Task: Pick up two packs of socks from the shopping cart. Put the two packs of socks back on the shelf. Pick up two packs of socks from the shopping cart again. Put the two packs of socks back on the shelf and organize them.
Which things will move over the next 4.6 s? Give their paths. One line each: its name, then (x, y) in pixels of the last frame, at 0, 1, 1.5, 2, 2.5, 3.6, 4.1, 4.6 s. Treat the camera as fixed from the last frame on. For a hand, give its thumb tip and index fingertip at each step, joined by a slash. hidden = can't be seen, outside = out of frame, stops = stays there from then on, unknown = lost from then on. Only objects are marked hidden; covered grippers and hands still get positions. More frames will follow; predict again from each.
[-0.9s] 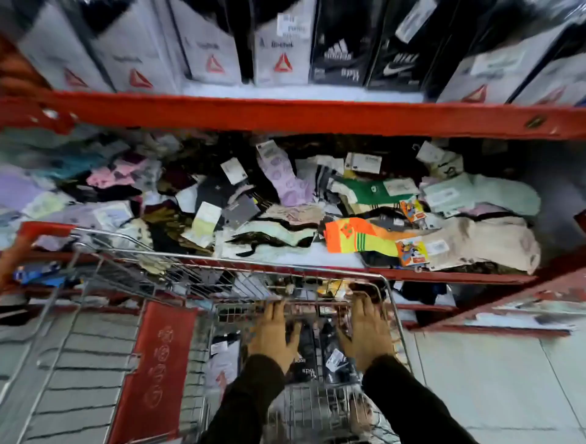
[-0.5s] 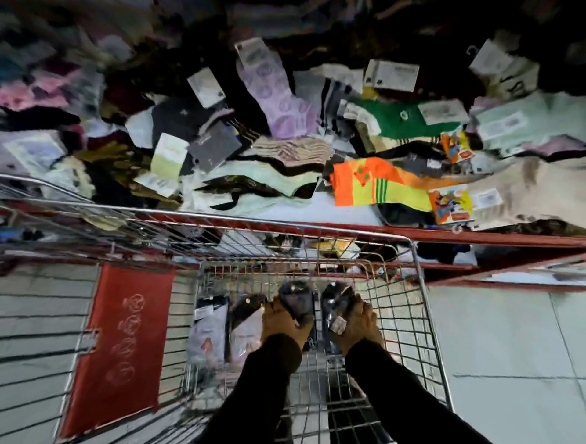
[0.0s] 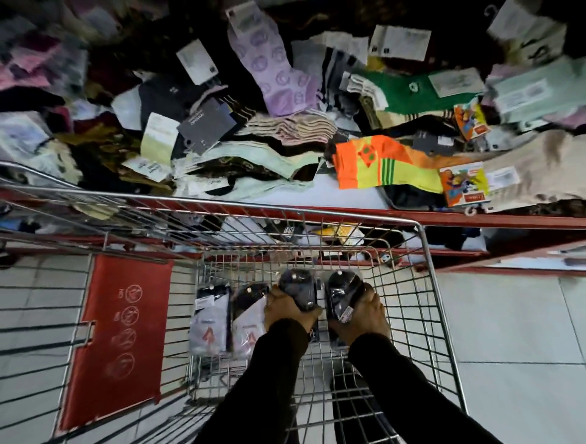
grey and black Reebok sock pack: (211, 320) hidden hidden hidden (203, 318) (212, 281) (5, 3) hidden
grey and black Reebok sock pack: (249, 320) hidden hidden hidden (247, 325) (278, 289) outside hidden

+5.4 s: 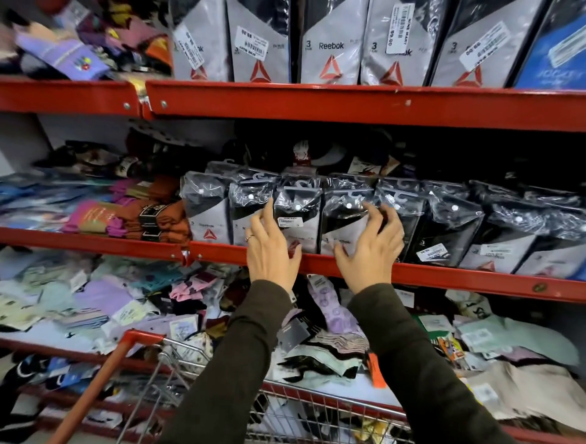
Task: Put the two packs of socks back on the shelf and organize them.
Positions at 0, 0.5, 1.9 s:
left hand: (300, 246)/(267, 201) (300, 230)/(316, 182) (408, 231)/(412, 189)
right hand: (338, 241)/(367, 207) (339, 232)/(341, 182) (440, 237)/(445, 194)

